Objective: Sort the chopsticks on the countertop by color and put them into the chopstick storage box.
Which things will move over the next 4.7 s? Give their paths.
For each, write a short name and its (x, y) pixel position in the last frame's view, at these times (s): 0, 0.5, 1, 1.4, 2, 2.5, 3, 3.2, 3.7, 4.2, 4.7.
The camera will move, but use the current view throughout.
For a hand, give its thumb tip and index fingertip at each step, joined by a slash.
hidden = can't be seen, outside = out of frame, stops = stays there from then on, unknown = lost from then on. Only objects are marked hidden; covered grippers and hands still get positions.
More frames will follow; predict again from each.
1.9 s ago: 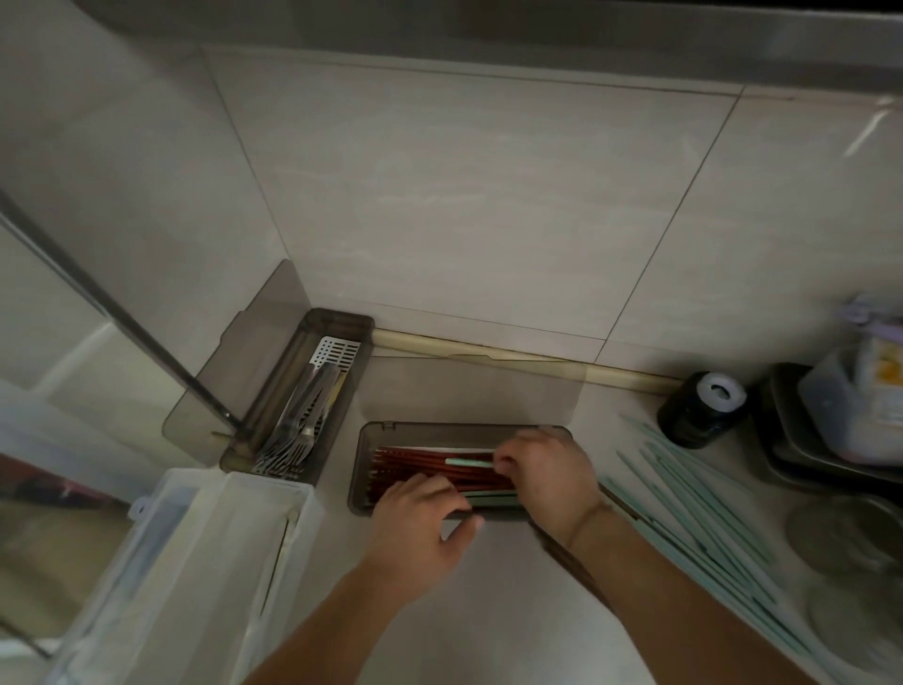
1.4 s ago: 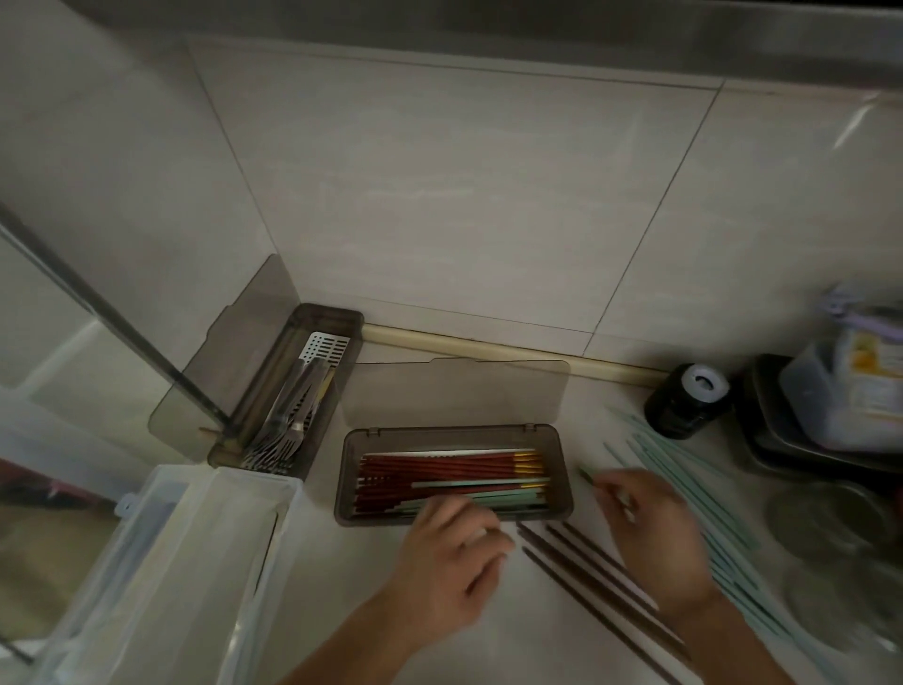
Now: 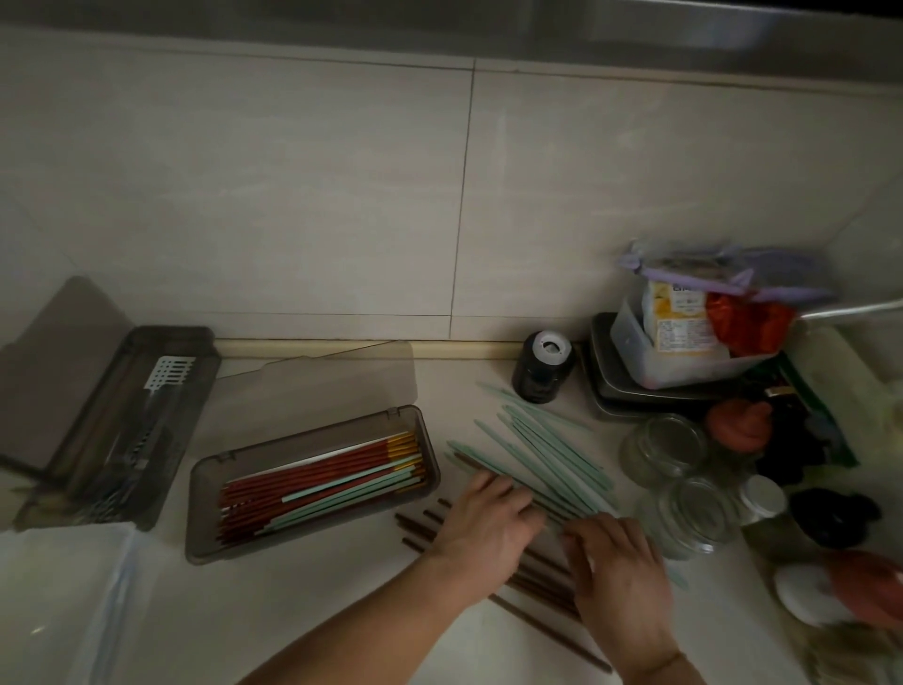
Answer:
mint green chopstick: (539, 507) (340, 478) (346, 477) hidden hidden hidden hidden hidden hidden hidden hidden
mint green chopstick: hidden hidden (530, 488) (402, 510) (328, 486) (346, 478) hidden hidden hidden hidden hidden
mint green chopstick: hidden hidden hidden hidden hidden hidden (536, 508) (542, 511) (354, 497) (338, 482) hidden
left hand: (517, 562)/(532, 550) (306, 483)/(315, 481) (303, 494)/(309, 483) (366, 520)/(377, 510) (301, 518)/(296, 514) (494, 543)/(504, 527) (529, 510)/(528, 495) (542, 530)/(541, 502) (284, 498)/(297, 497) (304, 504)/(303, 500) (446, 527)/(449, 519)
right hand: (573, 540)/(569, 540) (554, 537)/(552, 524) (557, 517)/(552, 517) (411, 515)/(405, 504) (353, 475)/(346, 473) (604, 517)/(594, 500) (582, 535)/(585, 535) (564, 550)/(565, 541) (428, 512)/(420, 502) (391, 464)/(382, 462) (578, 507)/(569, 515)

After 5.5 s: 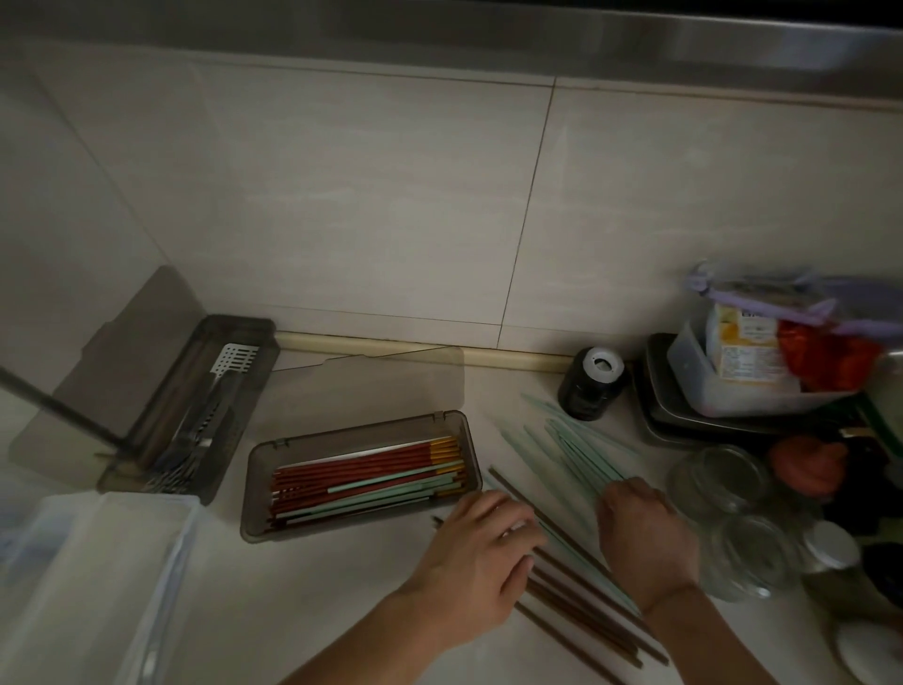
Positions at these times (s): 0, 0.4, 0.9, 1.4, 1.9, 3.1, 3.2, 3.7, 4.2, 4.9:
smoky gray chopstick storage box: (361, 476) (361, 476) (361, 476) (361, 476) (361, 476) (361, 476) (361, 476) (361, 476) (366, 484) (374, 492)
mint green chopstick: (557, 483) (396, 479) (389, 477) hidden hidden hidden hidden hidden hidden hidden
mint green chopstick: hidden hidden (562, 485) (381, 479) (418, 472) hidden hidden hidden hidden hidden
mint green chopstick: hidden hidden hidden hidden hidden (442, 494) (427, 483) (388, 473) hidden hidden
mint green chopstick: hidden hidden hidden hidden hidden hidden hidden hidden (531, 457) (394, 491)
left hand: (534, 560)/(546, 537) (416, 489)/(437, 475) (387, 483)/(391, 488) (322, 450)/(337, 431) (397, 473)/(406, 466) (431, 483)/(432, 479) (409, 478)/(413, 477) (400, 499)/(401, 505) (386, 485)/(386, 443) (377, 498)/(377, 490)
right hand: (603, 505)/(608, 514) (488, 482)/(491, 476) (566, 502)/(567, 507) (435, 496)/(419, 480) (450, 467)/(437, 461) (470, 486)/(473, 492) (451, 484)/(456, 487) (592, 504)/(597, 502) (541, 465)/(539, 468) (436, 492)/(426, 486)

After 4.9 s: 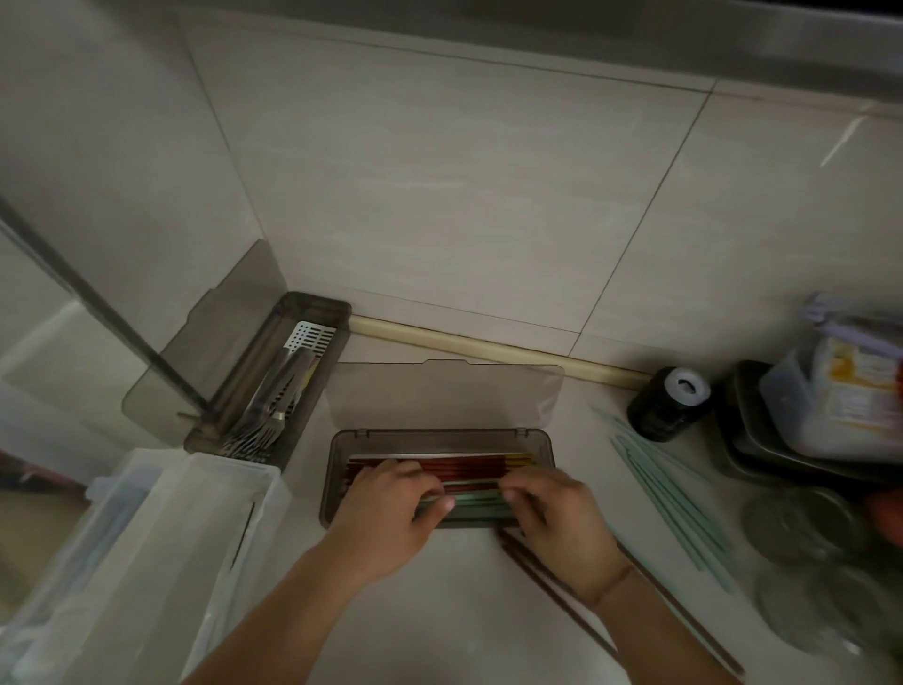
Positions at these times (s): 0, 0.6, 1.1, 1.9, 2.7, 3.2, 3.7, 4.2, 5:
mint green chopstick: hidden (678, 527) (472, 508) hidden hidden hidden hidden hidden hidden
mint green chopstick: hidden hidden hidden (682, 515) (478, 507) hidden hidden hidden hidden
mint green chopstick: hidden hidden hidden hidden hidden (673, 521) (494, 505) hidden hidden
mint green chopstick: hidden hidden hidden hidden hidden hidden hidden (672, 479) (480, 504)
left hand: (454, 493)/(448, 484) (520, 535)/(514, 522) (471, 532)/(461, 524) (555, 558)/(566, 532) (461, 517)/(448, 518) (548, 538)/(552, 517) (487, 524)/(485, 519) (487, 521)/(478, 512) (462, 523)/(446, 471)
right hand: (511, 495)/(502, 488) (684, 558)/(687, 548) (500, 541)/(493, 527) (701, 546)/(689, 543) (519, 500)/(506, 496) (704, 563)/(699, 559) (510, 555)/(515, 536) (684, 508)/(692, 500) (535, 545)/(531, 529)

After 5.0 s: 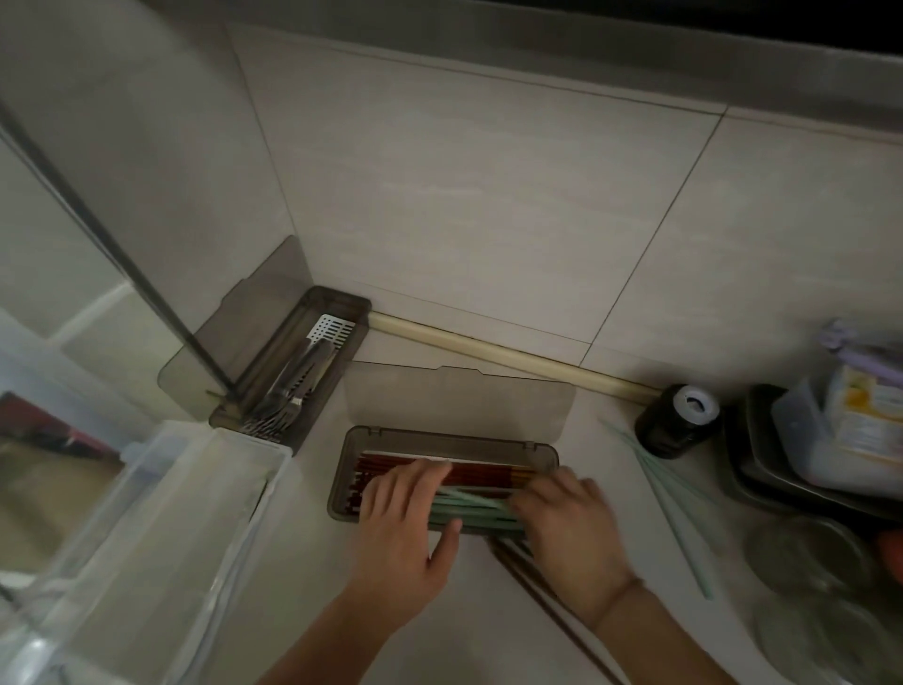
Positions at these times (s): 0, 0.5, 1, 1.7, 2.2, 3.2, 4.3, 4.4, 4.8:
smoky gray chopstick storage box: (446, 482) (446, 482) (463, 478) (466, 478) stops
mint green chopstick: (674, 525) (617, 502) (566, 482) (480, 492) hidden hidden hidden hidden hidden
mint green chopstick: hidden hidden (676, 498) (683, 498) (580, 464) (477, 488) hidden hidden hidden
mint green chopstick: hidden hidden (658, 460) (658, 460) (658, 460) (647, 471) (532, 616) (528, 609) (498, 620)
left hand: (457, 516)/(445, 466) (435, 524)/(423, 479) (404, 524)/(371, 479) (401, 525)/(358, 478) (401, 521)/(357, 472) (406, 521)/(380, 476) (395, 518)/(375, 476) (392, 517)/(365, 475) (485, 620)/(527, 596)
right hand: (527, 545)/(524, 530) (642, 516)/(653, 500) (599, 502)/(594, 505) (687, 530)/(697, 514) (620, 500)/(617, 498) (679, 502)/(675, 498) outside/(452, 658) outside/(461, 661) (486, 676)/(472, 664)

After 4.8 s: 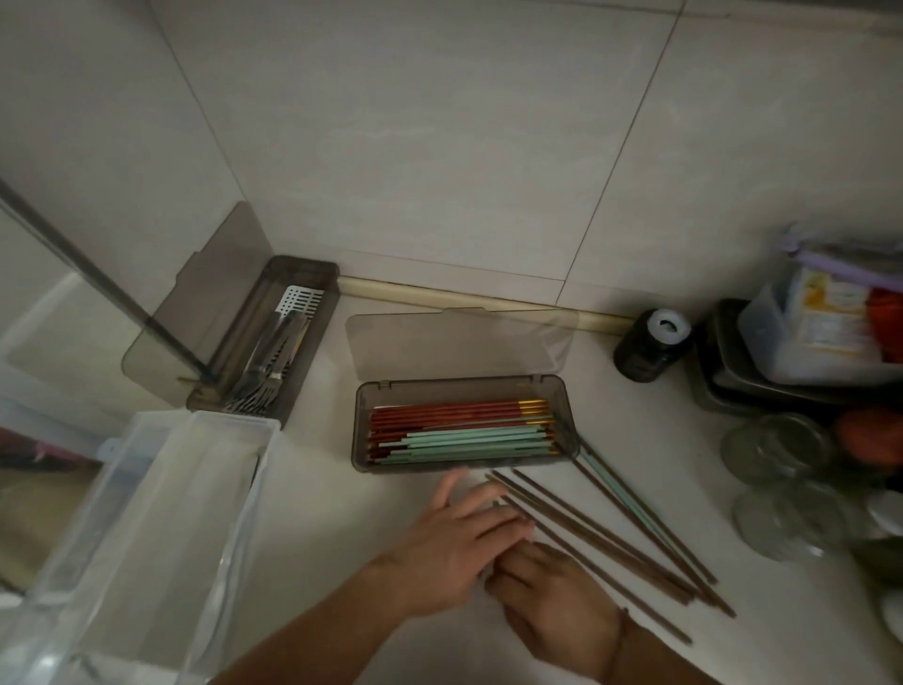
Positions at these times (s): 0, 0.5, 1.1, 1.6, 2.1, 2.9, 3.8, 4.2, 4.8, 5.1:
mint green chopstick: (505, 548) (468, 472) (462, 420) (462, 422) (462, 422) hidden hidden hidden hidden hidden
mint green chopstick: hidden hidden hidden (628, 492) (630, 499) (469, 411) (467, 420) hidden hidden hidden
mint green chopstick: hidden hidden hidden hidden hidden hidden (627, 478) (639, 465) (520, 411) (467, 405)
left hand: (493, 550)/(530, 522) (420, 456)/(436, 449) (401, 439)/(377, 398) (379, 448)/(369, 420) (376, 453)/(357, 422) (375, 451)/(360, 420) (376, 451)/(359, 422) (375, 450)/(359, 422) (375, 450)/(360, 419) (374, 448)/(361, 415)
right hand: (500, 598)/(486, 590) (520, 491)/(513, 476) (521, 404)/(509, 397) (651, 520)/(650, 513) (646, 506)/(644, 507) (548, 406)/(540, 410) (670, 526)/(669, 524) (699, 516)/(696, 514) (602, 426)/(591, 423) (532, 400)/(523, 399)

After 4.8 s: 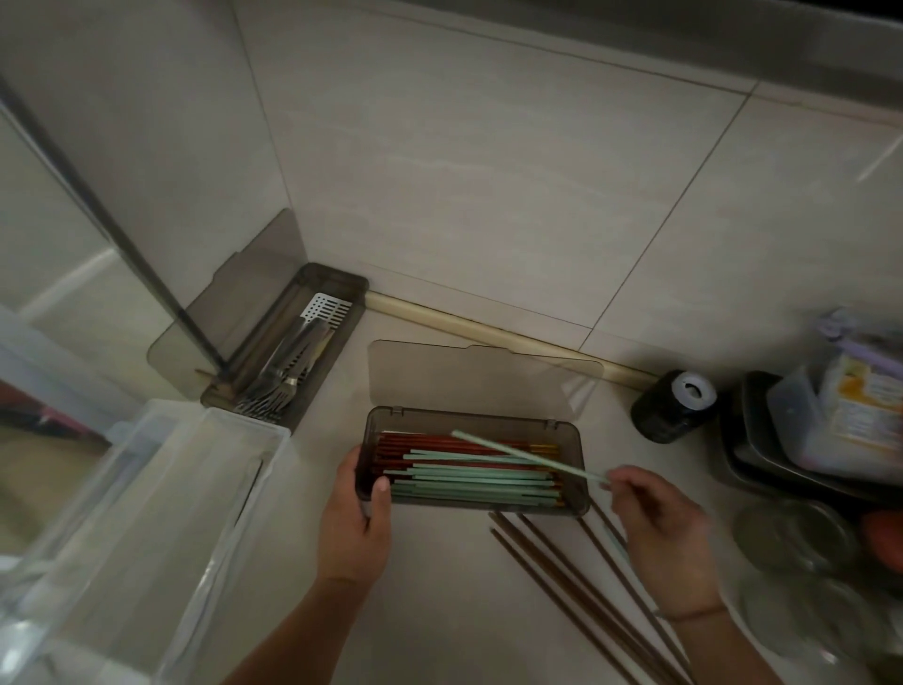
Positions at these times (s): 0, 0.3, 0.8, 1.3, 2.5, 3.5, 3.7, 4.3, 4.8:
mint green chopstick: (533, 458) (478, 441) (478, 437) (478, 437) (478, 437) hidden hidden hidden hidden
mint green chopstick: hidden hidden hidden (662, 592) (480, 450) hidden hidden hidden hidden
right hand: (616, 487)/(606, 483) (546, 446)/(536, 444) (651, 587)/(648, 569) (679, 609)/(678, 609) (659, 557)/(660, 556) (478, 444)/(463, 438) (484, 445)/(468, 437) (489, 452)/(468, 433) (483, 450)/(469, 442)

